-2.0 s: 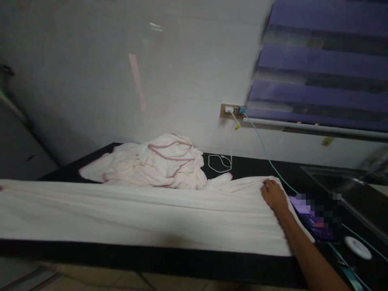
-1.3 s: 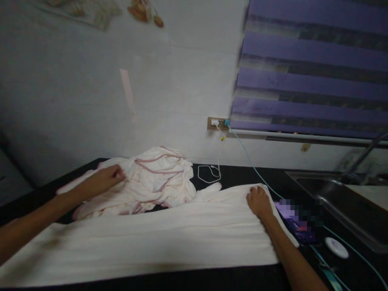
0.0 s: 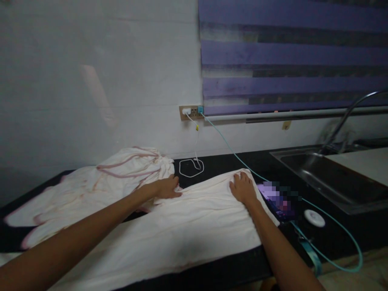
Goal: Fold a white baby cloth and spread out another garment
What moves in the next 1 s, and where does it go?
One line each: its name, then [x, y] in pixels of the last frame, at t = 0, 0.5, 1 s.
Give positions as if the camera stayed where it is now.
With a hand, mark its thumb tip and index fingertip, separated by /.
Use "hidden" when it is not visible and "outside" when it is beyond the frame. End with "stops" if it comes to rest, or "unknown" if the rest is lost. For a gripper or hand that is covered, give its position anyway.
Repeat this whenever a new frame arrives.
white pajama pants with pink trim: [156, 238] [165, 239] [159, 231]
left hand: [182, 195]/[178, 187] [178, 182]/[178, 185] [184, 174]/[176, 180]

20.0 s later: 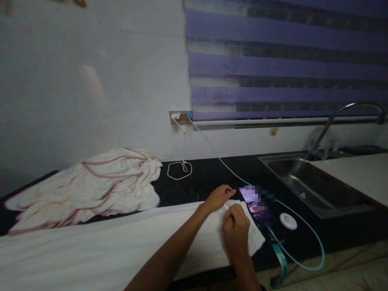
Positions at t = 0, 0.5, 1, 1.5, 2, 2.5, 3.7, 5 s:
white pajama pants with pink trim: [127, 251] [134, 247] [134, 248] [133, 247] [132, 248] [131, 246] [118, 247] [68, 267]
left hand: [234, 192]/[234, 195] [241, 198]/[239, 203] [234, 188]/[237, 195] [242, 194]/[237, 209] [243, 195]/[235, 209] [245, 200]/[243, 206] [252, 200]/[255, 193] [180, 210]/[181, 204]
right hand: [231, 216]/[228, 222] [255, 239]/[265, 235] [246, 231]/[252, 233] [245, 233]/[254, 225] [252, 225]/[244, 234] [247, 230]/[256, 218] [267, 220]/[271, 220] [180, 263]/[170, 245]

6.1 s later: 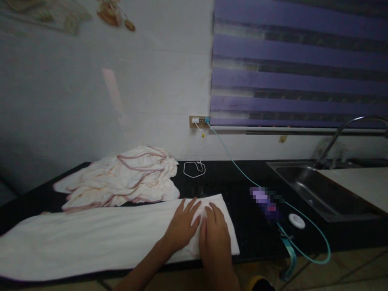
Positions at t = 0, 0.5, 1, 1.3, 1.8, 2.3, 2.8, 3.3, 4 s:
white pajama pants with pink trim: [130, 236] [133, 236] [156, 230] [154, 228] [149, 225] [151, 226] [135, 224] [155, 241] [141, 237]
left hand: [199, 218]/[202, 205] [204, 216]/[208, 205] [232, 214]/[234, 204] [233, 215]/[233, 202] [247, 198]/[245, 192] [256, 192]/[253, 192] [231, 186]/[237, 190] [220, 182]/[225, 184] [183, 191]/[186, 194]
right hand: [209, 222]/[204, 209] [210, 215]/[213, 201] [238, 211]/[239, 200] [271, 230]/[277, 230] [267, 235]/[270, 238] [267, 227]/[266, 229] [250, 223]/[250, 222] [231, 220]/[230, 218] [181, 241]/[171, 236]

